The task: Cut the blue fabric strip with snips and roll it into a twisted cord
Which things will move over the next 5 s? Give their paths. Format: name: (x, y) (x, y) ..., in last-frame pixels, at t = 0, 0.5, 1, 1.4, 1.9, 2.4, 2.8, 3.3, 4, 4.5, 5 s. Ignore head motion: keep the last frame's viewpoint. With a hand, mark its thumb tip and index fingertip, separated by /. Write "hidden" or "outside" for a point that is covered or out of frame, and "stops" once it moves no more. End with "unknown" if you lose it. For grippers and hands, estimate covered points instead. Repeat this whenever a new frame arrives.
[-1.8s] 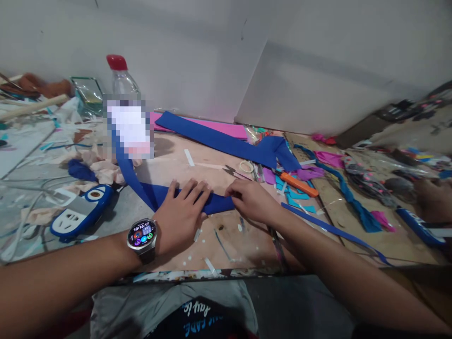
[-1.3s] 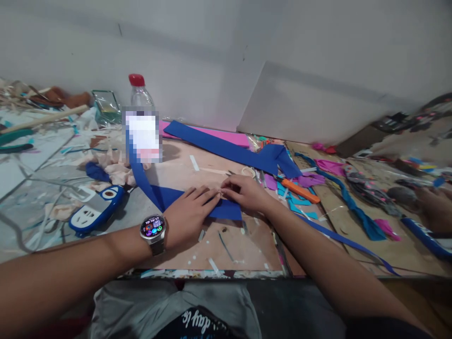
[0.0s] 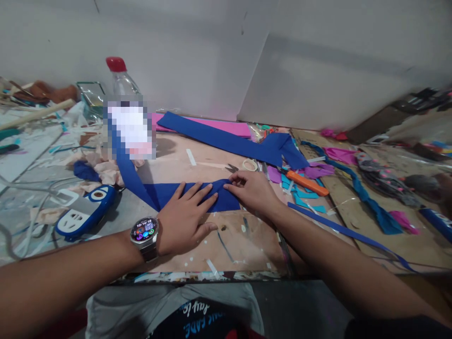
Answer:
left hand: (217, 224)/(218, 195) (220, 225)/(218, 195) (219, 225)/(217, 196) (218, 221)/(210, 203) (217, 230)/(216, 201) (221, 236)/(221, 204) (223, 230)/(222, 207) (223, 229)/(223, 202) stops
right hand: (225, 186)/(227, 185) (221, 192)/(224, 191) (224, 189)/(226, 190) (222, 192)/(224, 192) (218, 193)/(221, 193) (220, 192)/(222, 192) (223, 190)/(223, 190) (223, 191)/(220, 190) (223, 193)/(219, 190) (226, 192)/(217, 194) (228, 194)/(215, 195)

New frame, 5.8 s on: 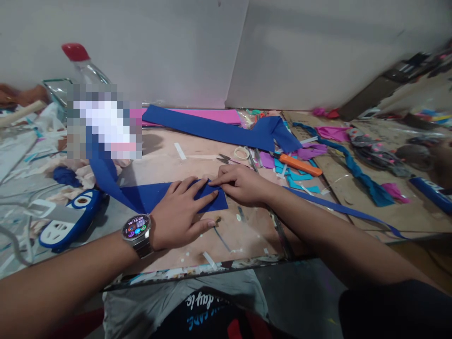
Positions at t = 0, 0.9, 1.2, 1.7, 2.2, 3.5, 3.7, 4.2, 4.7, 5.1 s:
right hand: (222, 183)/(207, 187) (222, 182)/(209, 187) (222, 182)/(209, 186) (220, 182)/(209, 186) (220, 182)/(209, 186) (225, 182)/(214, 187) (221, 183)/(211, 184) (218, 185)/(207, 181) (219, 182)/(212, 179) (217, 183)/(212, 180)

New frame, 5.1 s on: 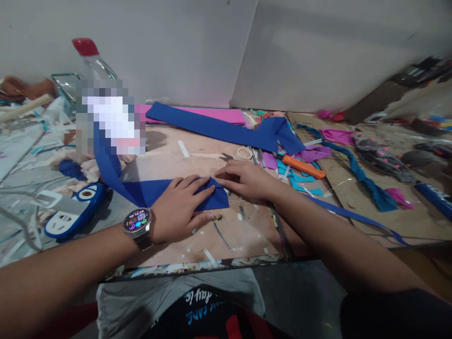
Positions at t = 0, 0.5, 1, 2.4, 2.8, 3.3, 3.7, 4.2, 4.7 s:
left hand: (216, 215)/(216, 187) (218, 215)/(217, 188) (217, 215)/(218, 187) (213, 210)/(211, 194) (212, 210)/(213, 190) (209, 208)/(211, 186) (209, 207)/(209, 189) (209, 206)/(210, 183) (210, 205)/(207, 179)
right hand: (219, 181)/(214, 178) (217, 186)/(212, 182) (217, 184)/(212, 183) (219, 183)/(208, 186) stops

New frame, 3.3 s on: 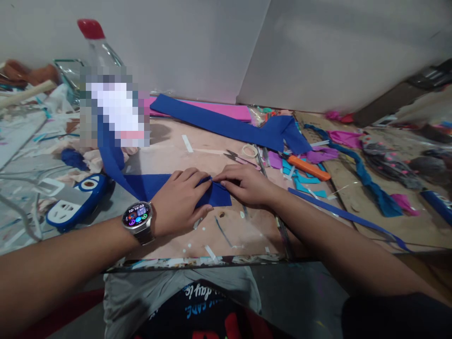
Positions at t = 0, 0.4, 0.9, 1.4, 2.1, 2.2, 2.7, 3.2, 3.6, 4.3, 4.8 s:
left hand: (212, 204)/(215, 183) (212, 204)/(213, 186) (213, 203)/(213, 179) (213, 202)/(211, 176) (215, 203)/(213, 176) (215, 203)/(213, 176) (215, 204)/(213, 178) (219, 212)/(219, 183) (218, 212)/(221, 187) (220, 218)/(223, 190) (221, 221)/(223, 189)
right hand: (222, 183)/(211, 183) (221, 185)/(211, 184) (221, 186)/(211, 184) (221, 186)/(211, 184) (221, 187)/(212, 183) (220, 187)/(212, 183) (229, 186)/(217, 190) (233, 187)/(221, 194) (237, 189)/(228, 197) (234, 187)/(224, 193) (230, 181)/(220, 184)

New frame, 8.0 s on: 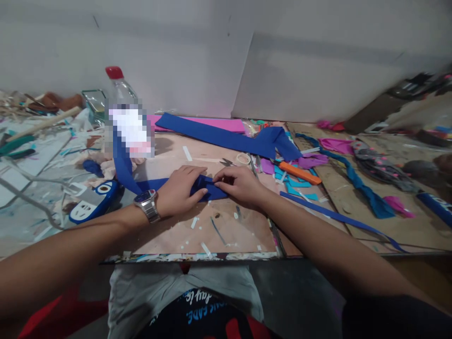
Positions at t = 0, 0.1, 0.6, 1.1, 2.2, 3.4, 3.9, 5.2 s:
left hand: (206, 189)/(207, 170) (205, 187)/(208, 171) (215, 174)/(211, 178) (213, 180)/(211, 182) (209, 179)/(207, 182) (209, 176)/(207, 181) (208, 177)/(206, 181) (213, 175)/(213, 178)

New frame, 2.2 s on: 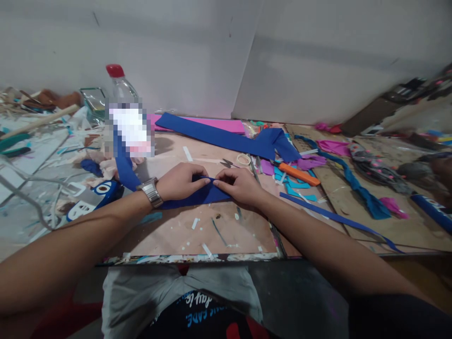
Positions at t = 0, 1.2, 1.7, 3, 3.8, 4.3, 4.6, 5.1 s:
right hand: (214, 182)/(215, 185) (214, 180)/(214, 181) (216, 183)/(212, 180) (217, 176)/(214, 175) (216, 178)/(216, 180) stops

